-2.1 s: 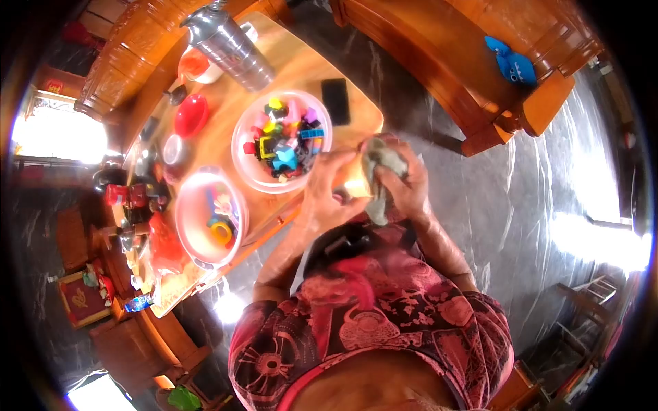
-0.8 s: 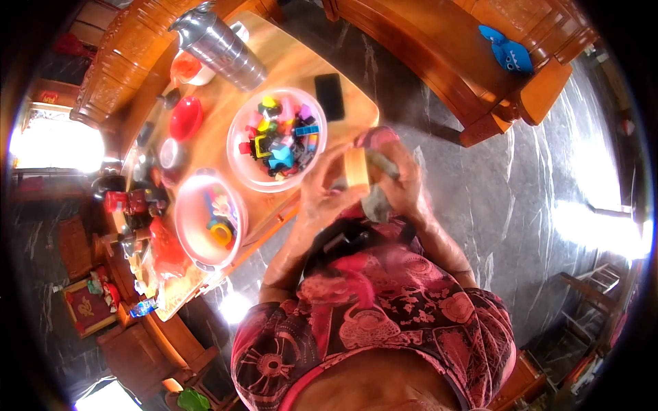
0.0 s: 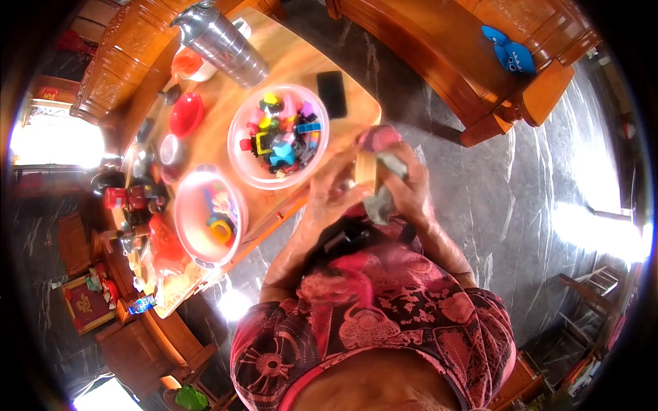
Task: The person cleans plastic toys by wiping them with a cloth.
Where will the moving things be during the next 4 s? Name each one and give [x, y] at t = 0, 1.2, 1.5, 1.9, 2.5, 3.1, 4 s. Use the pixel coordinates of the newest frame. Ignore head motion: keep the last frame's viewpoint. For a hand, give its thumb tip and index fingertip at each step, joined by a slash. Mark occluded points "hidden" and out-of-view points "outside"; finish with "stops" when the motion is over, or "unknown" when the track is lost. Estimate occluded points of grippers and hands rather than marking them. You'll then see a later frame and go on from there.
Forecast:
round yellow plastic toy: [365, 170] [355, 177] [371, 192] [359, 181] [367, 189] [374, 184] [363, 183]
gray-green cloth: [386, 183] [380, 166] [384, 164] [383, 162] [389, 158] [398, 156] [389, 161]
left hand: [370, 192]/[359, 147] [360, 194]/[356, 159] [377, 211]/[370, 170] [364, 201]/[359, 166] [379, 207]/[370, 165] [380, 206]/[375, 170] [372, 205]/[368, 165]
right hand: [381, 168]/[381, 155] [371, 169]/[376, 144] [381, 156]/[376, 144] [367, 195]/[392, 137] [378, 163]/[385, 138] [381, 164]/[397, 139] [373, 175]/[386, 140]

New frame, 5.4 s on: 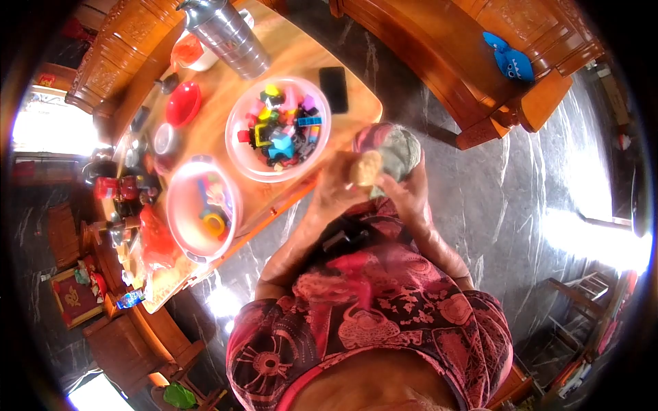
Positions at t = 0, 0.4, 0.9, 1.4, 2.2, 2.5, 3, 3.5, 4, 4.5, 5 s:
round yellow plastic toy: [366, 170] [370, 172] [381, 184] [370, 173] [383, 177] [379, 170] [363, 170] [370, 173] [376, 175] [378, 171] [381, 169]
gray-green cloth: [398, 154] [399, 154] [405, 145] [397, 151] [414, 143] [415, 144] [396, 152] [402, 149] [405, 146] [411, 146] [416, 147]
left hand: [377, 188]/[366, 158] [375, 193]/[368, 160] [381, 210]/[382, 166] [378, 195]/[368, 160] [384, 200]/[382, 158] [378, 191]/[376, 156] [376, 192]/[372, 161] [371, 190]/[369, 161] [376, 190]/[379, 157] [366, 180]/[373, 156] [365, 172]/[376, 153]
right hand: [377, 173]/[398, 139] [381, 169]/[397, 137] [392, 155]/[398, 134] [381, 164]/[395, 136] [396, 151]/[411, 129] [395, 153]/[411, 130] [376, 168]/[396, 136] [389, 156]/[397, 136] [392, 155]/[398, 137] [399, 155]/[407, 134] [402, 152]/[412, 135]

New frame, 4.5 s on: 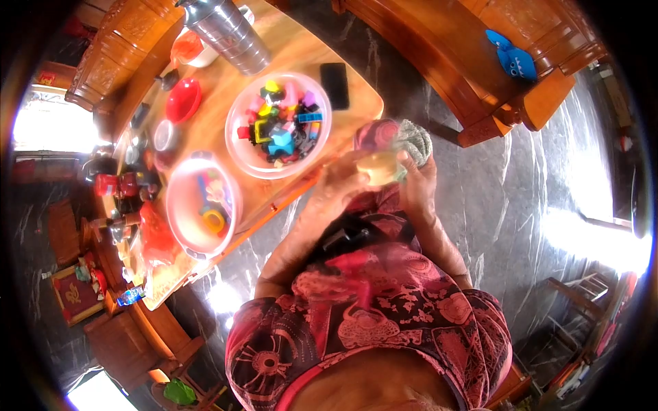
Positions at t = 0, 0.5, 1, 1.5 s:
gray-green cloth: [412, 143] [417, 144] [408, 158] [412, 158]
left hand: [367, 177]/[374, 153] [365, 170]/[377, 150] [354, 160]/[365, 146] [367, 177]/[373, 147]
right hand: [400, 152]/[408, 131] [403, 150]/[413, 132] [384, 172]/[411, 143] [386, 173]/[412, 142]

